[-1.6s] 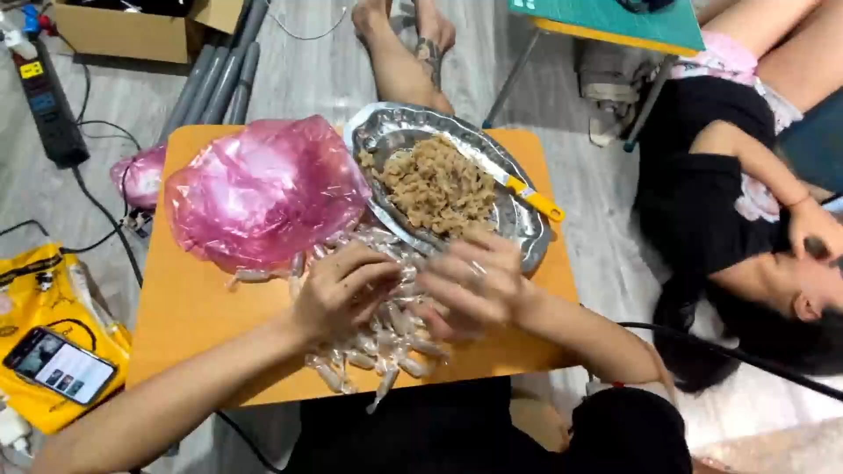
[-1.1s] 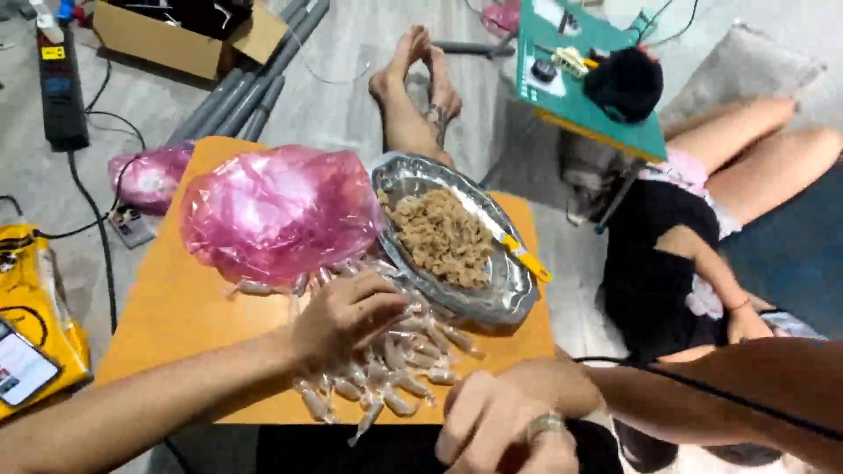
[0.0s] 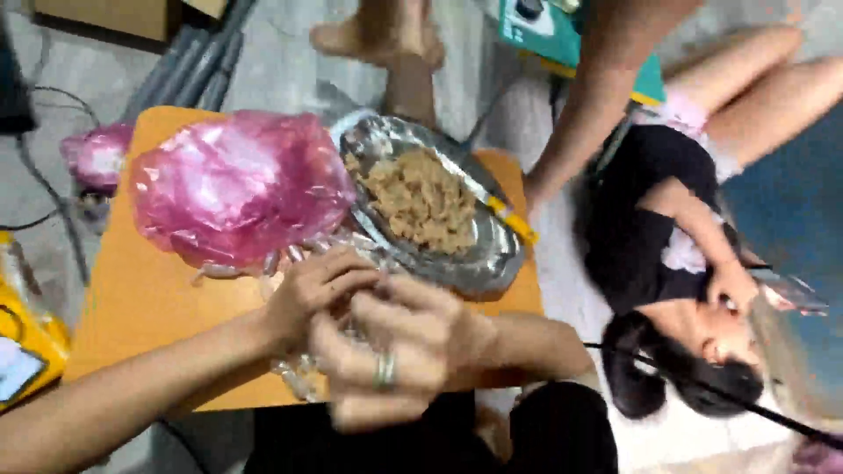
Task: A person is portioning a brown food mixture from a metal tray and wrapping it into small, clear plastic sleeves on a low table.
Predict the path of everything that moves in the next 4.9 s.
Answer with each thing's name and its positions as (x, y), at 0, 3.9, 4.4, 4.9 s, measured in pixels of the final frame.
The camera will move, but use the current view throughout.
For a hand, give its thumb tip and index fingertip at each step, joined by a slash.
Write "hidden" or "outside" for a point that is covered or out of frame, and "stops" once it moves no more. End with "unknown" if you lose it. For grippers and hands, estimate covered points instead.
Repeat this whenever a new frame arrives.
small plastic-wrapped food roll: hidden (404, 288) (404, 275) (393, 272)
left hand: (377, 293)/(388, 273) (396, 291)/(401, 284) (393, 288)/(403, 273) (394, 284)/(396, 269)

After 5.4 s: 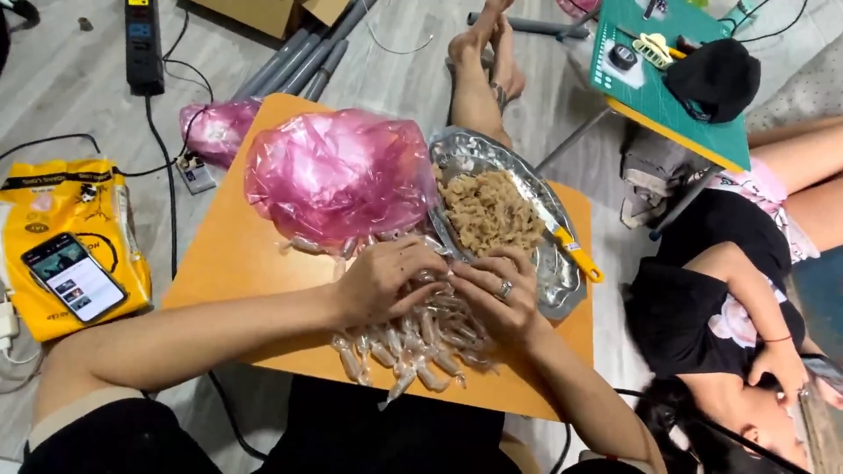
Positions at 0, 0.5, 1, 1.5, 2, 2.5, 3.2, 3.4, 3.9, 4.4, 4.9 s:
small plastic-wrapped food roll: (448, 274) (458, 255) (458, 256) (449, 263) (445, 273) (448, 276) (448, 274) (449, 278) (446, 283) (446, 285) (448, 292)
left hand: (441, 282)/(443, 268) (441, 280)/(437, 227) (439, 267)/(437, 226) (436, 270)/(441, 239) (437, 276)/(437, 264) (439, 271)/(437, 267) (442, 278)/(433, 276) (443, 277)/(432, 276) (435, 278)/(424, 282) (438, 283)/(425, 286) (438, 288)/(427, 291)
right hand: (458, 285)/(450, 282) (472, 255)/(470, 256) (472, 267)/(477, 251) (464, 274)/(463, 261) (453, 278)/(456, 267) (447, 287)/(455, 269) (446, 285)/(458, 266) (463, 280)/(455, 281) (445, 292)/(452, 277) (456, 291)/(457, 280) (449, 302)/(458, 295)

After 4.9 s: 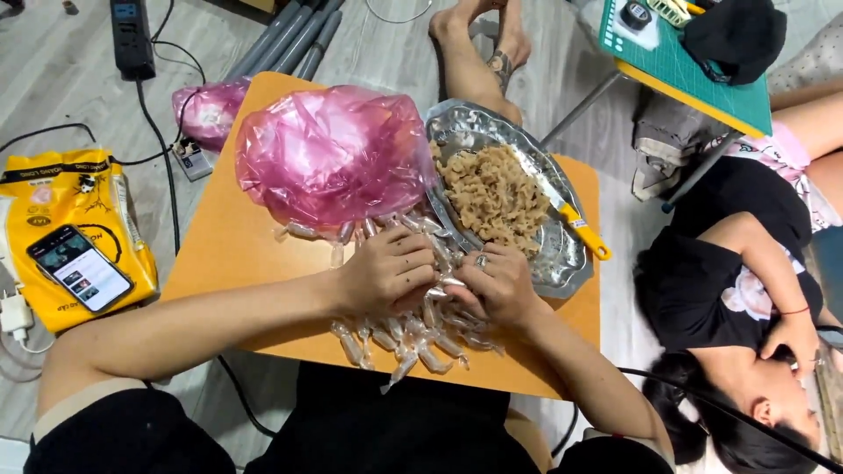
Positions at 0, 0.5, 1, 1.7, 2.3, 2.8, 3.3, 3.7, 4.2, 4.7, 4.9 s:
left hand: (437, 275)/(426, 278) (440, 270)/(430, 272) (438, 274)/(429, 271) (441, 263)/(430, 264) (442, 268)/(430, 268) (443, 271)/(433, 269) (443, 269)/(433, 267) (438, 274)/(433, 275) (417, 228)/(414, 228) (373, 186)/(372, 181) (361, 175)/(366, 174)
right hand: (449, 289)/(459, 281) (452, 286)/(467, 284) (453, 288)/(466, 284) (446, 276)/(453, 261) (459, 271)/(457, 258) (456, 275)/(470, 276) (447, 279)/(454, 263) (448, 283)/(463, 284) (435, 288)/(444, 273) stops

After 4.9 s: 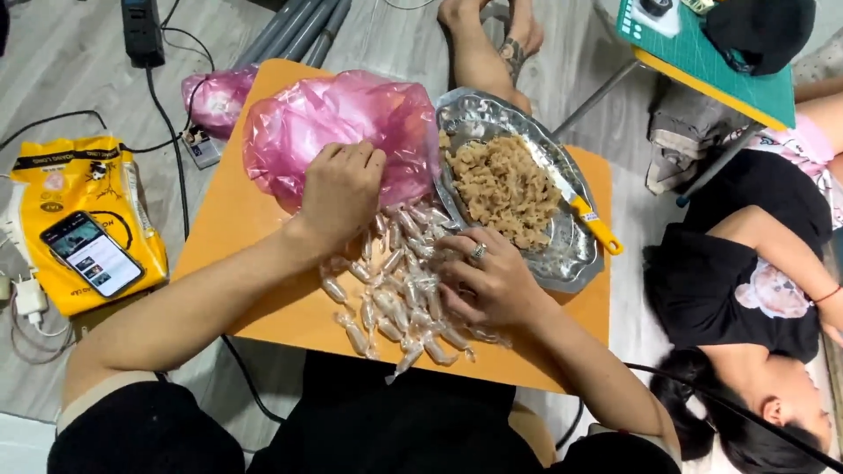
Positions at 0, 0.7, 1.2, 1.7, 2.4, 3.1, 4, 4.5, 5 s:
clear plastic wrapping sheet: hidden hidden hidden hidden hidden (340, 140) (440, 271) (446, 275) (448, 274)
left hand: (367, 167)/(372, 167) (367, 167)/(357, 160) (361, 183)/(354, 140) (356, 166)/(366, 107) (368, 174)/(343, 147) (364, 160)/(359, 155) (428, 283)/(430, 279) (427, 277)/(432, 269) (430, 277)/(434, 271)
right hand: (436, 283)/(444, 269) (433, 283)/(440, 273) (433, 282)/(440, 271) (432, 283)/(440, 272) (431, 283)/(438, 270) (433, 285)/(440, 272) (438, 277)/(447, 257) (468, 282)/(452, 272) (456, 289)/(454, 269)

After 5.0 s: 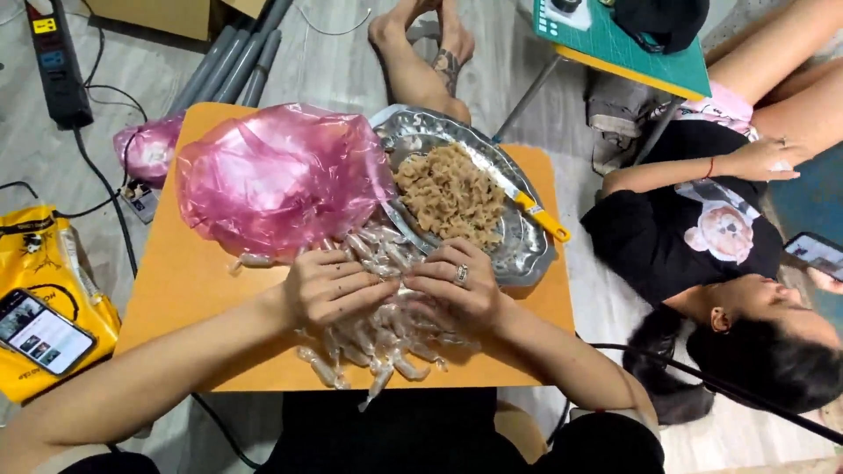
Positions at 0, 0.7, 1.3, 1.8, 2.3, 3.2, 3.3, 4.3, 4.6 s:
left hand: (383, 295)/(389, 288) (375, 291)/(389, 282) (374, 289)/(382, 284) (376, 283)/(385, 283) (369, 294)/(373, 283) (373, 282)/(383, 277) (373, 281)/(384, 275) (374, 292)/(392, 284) (372, 301)/(394, 297)
right hand: (408, 304)/(405, 284) (435, 297)/(408, 289) (439, 295)/(410, 286) (440, 291)/(413, 285) (427, 291)/(419, 284) (427, 291)/(420, 286) (425, 291)/(420, 282) (423, 292)/(402, 296) (415, 298)/(396, 301)

